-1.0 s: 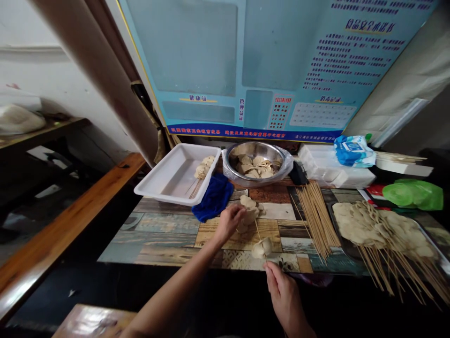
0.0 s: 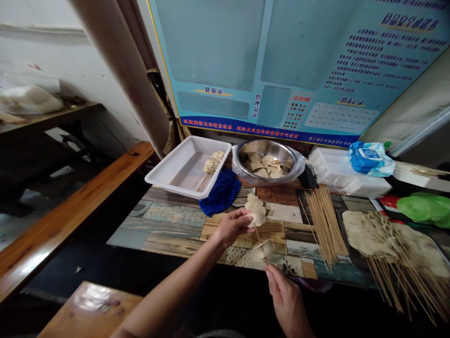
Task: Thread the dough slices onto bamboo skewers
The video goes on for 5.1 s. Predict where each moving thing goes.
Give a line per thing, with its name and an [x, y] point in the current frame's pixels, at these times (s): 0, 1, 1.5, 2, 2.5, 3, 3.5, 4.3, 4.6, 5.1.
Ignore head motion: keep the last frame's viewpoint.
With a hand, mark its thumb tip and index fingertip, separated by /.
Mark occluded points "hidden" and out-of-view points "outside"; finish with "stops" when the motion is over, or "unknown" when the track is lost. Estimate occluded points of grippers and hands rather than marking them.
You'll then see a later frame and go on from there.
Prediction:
bamboo skewer: [265, 257] [271, 257] [275, 256] [268, 257] [266, 257] [268, 257] [269, 255] [265, 260] stops
pale dough slice: [263, 252] [269, 251] [274, 252] [267, 252] [265, 252] [267, 252] [269, 248] [263, 253] stops
pale dough slice: [257, 219] [267, 239] [271, 240] [263, 240] [261, 239] [263, 239] [265, 237] [261, 241] stops
pale dough slice: hidden [254, 220] [256, 219] [258, 216] [259, 215] [260, 217] [265, 222] [257, 226] stops
left hand: [253, 218]/[252, 216] [255, 224]/[254, 222] [257, 214]/[256, 216] [255, 213]/[254, 212] [257, 214]/[255, 213] [260, 218]/[257, 214] [264, 226]/[261, 216] [260, 229]/[261, 229] [260, 229]/[260, 228] [260, 234]/[262, 231]
right hand: [270, 273]/[261, 268] [276, 271]/[267, 268] [280, 274]/[271, 272] [274, 273]/[265, 270] [273, 272]/[264, 269] [274, 274]/[265, 268] [275, 269]/[265, 264] [271, 273]/[261, 269] [271, 274]/[262, 270] [272, 281]/[264, 277]

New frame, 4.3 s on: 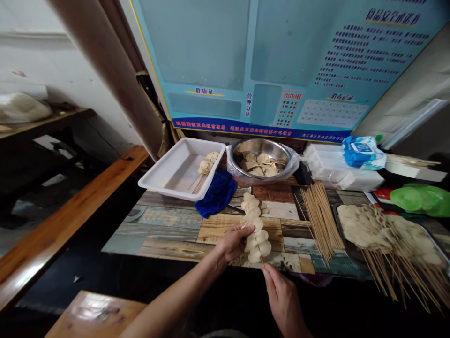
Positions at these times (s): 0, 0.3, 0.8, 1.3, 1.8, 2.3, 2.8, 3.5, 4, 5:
bamboo skewer: [262, 258] [262, 258] [263, 261] [274, 259] [272, 261] [266, 260] [267, 260] [268, 257] [272, 262] [216, 201]
pale dough slice: [260, 252] [260, 252] [260, 252] [273, 261] [272, 263] [266, 262] [267, 261] [269, 257] [269, 257] [213, 196]
pale dough slice: [257, 239] [257, 239] [257, 240] [270, 248] [268, 250] [263, 249] [263, 249] [264, 245] [265, 244] [211, 186]
pale dough slice: [253, 224] [254, 225] [255, 227] [267, 236] [263, 238] [257, 237] [258, 237] [261, 233] [261, 232] [208, 175]
pale dough slice: hidden hidden hidden hidden [254, 218] [250, 210] [253, 214] [258, 219] [256, 221] [205, 165]
left hand: [256, 228]/[257, 227] [256, 228]/[256, 227] [256, 232]/[258, 230] [257, 227]/[256, 222] [248, 206]/[247, 209] [247, 208]/[246, 209] [253, 214]/[251, 212] [258, 223]/[256, 215] [258, 226]/[258, 219] [246, 223]/[251, 221]
right hand: [268, 271]/[259, 268] [268, 272]/[259, 268] [270, 279]/[262, 275] [279, 276]/[272, 270] [279, 279]/[270, 272] [274, 279]/[265, 270] [274, 277]/[265, 270] [275, 275]/[266, 268] [280, 278]/[271, 274] [214, 208]/[216, 219]

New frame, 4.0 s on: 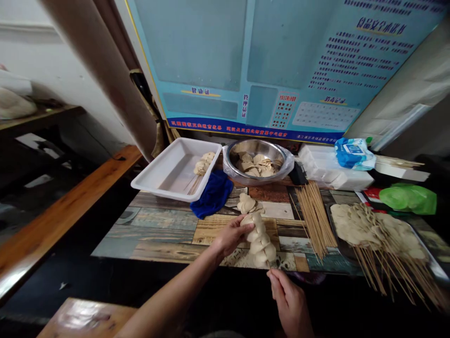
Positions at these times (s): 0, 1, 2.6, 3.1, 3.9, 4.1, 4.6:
bamboo skewer: [268, 261] [212, 201] hidden hidden hidden hidden hidden
bamboo skewer: hidden hidden [289, 225] [270, 268] [264, 263] [264, 261] [264, 259]
pale dough slice: [265, 256] [209, 197] hidden hidden hidden hidden hidden
pale dough slice: [261, 244] [207, 186] hidden hidden hidden hidden hidden
pale dough slice: [257, 232] [204, 175] hidden hidden hidden hidden hidden
pale dough slice: [252, 221] [201, 165] hidden hidden hidden hidden hidden
left hand: [254, 225]/[254, 219] [242, 223]/[247, 221] [252, 231]/[253, 232] [255, 220]/[253, 219] stops
right hand: [276, 277]/[267, 273] [210, 209]/[212, 220] [300, 239]/[297, 234] [279, 288]/[268, 282] [273, 282]/[262, 277] [273, 281]/[263, 275] [272, 280]/[263, 269]

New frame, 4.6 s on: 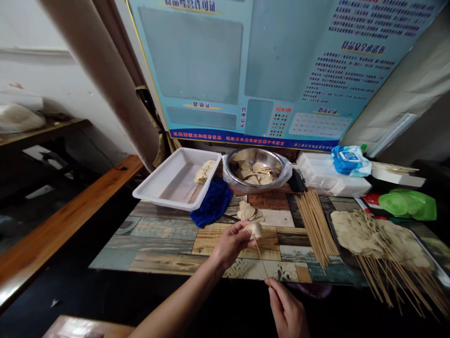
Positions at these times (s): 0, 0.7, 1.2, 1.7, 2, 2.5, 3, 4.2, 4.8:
bamboo skewer: [264, 269] [265, 269] [270, 266] [274, 268] [273, 267] [268, 265] [265, 267] [267, 266] [272, 295]
pale dough slice: [255, 230] [262, 244] [267, 264] [272, 266] [270, 264] [264, 261] [261, 262] [263, 259] [261, 266]
pale dough slice: hidden hidden hidden [249, 213] [248, 212] [251, 220] [252, 222] [261, 238] [264, 246]
left hand: [254, 231]/[253, 227] [262, 249]/[260, 238] [241, 221]/[243, 220] [249, 214]/[248, 208] [248, 215]/[249, 214] [250, 216]/[248, 217] [252, 220]/[252, 219] [261, 244]/[257, 227] [264, 248]/[258, 248]
right hand: [273, 291]/[263, 280] [272, 286]/[263, 276] [277, 288]/[269, 278] [281, 290]/[272, 279] [279, 288]/[270, 278] [275, 284]/[266, 275] [271, 283]/[263, 276] [272, 281]/[265, 272] [277, 269]/[269, 265]

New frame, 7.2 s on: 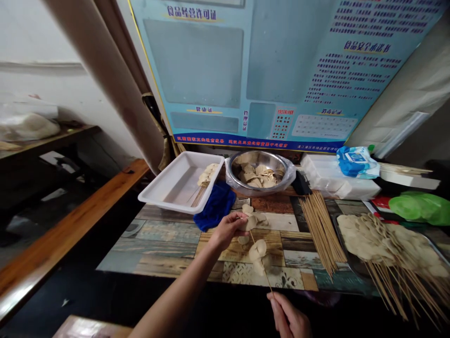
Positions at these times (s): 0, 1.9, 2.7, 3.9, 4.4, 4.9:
bamboo skewer: [267, 279] [267, 273] [274, 271] [269, 276] [269, 273] [266, 275]
pale dough slice: [250, 223] [257, 231] [263, 235] [255, 238] [256, 238] [251, 239]
left hand: [248, 220]/[246, 219] [255, 237]/[254, 224] [250, 220]/[251, 217] [250, 224]/[250, 220] [251, 231]/[252, 227] [250, 228]/[250, 226]
right hand: [274, 303]/[266, 297] [272, 297]/[266, 291] [280, 297]/[272, 290] [276, 303]/[268, 294] [277, 303]/[269, 292] [271, 301]/[264, 289]

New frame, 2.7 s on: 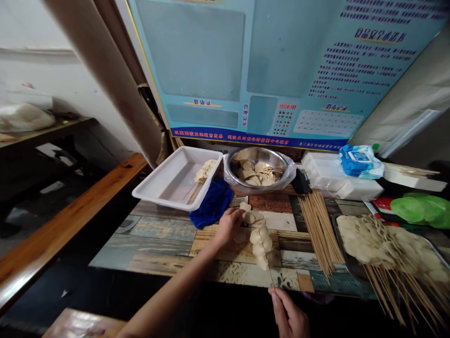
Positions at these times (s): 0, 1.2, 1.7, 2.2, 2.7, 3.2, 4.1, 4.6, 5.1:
bamboo skewer: [269, 271] [264, 277] [264, 274] [261, 276] [260, 277] [258, 279] [256, 279] [250, 272] [240, 266]
pale dough slice: [265, 260] [258, 265] [261, 263] [256, 261] [254, 265] [251, 266] [245, 260] [246, 257] [234, 249]
pale dough slice: [262, 247] [255, 250] [257, 249] [251, 247] [249, 250] [248, 251] [247, 250] [241, 243] [230, 236]
pale dough slice: [259, 235] [251, 237] [252, 238] [247, 238] [248, 238] [247, 239] [246, 240] [238, 234] [228, 228]
pale dough slice: [247, 218] [247, 221] [249, 225] [246, 224] [243, 229] [242, 229] [239, 232] [235, 225] [224, 220]
left hand: [247, 219]/[248, 215] [246, 224]/[246, 219] [247, 231]/[248, 226] [246, 227]/[246, 226] [247, 233]/[249, 231] [245, 232]/[248, 230] [244, 236]/[248, 236] [242, 249]/[245, 245] [233, 242]/[236, 236]
right hand: [274, 299]/[267, 290] [270, 306]/[263, 296] [271, 306]/[264, 293] [266, 303]/[258, 290] [265, 306]/[259, 295] [264, 304]/[257, 297] [260, 293]/[252, 288] [252, 285]/[247, 280] [242, 282]/[238, 286]

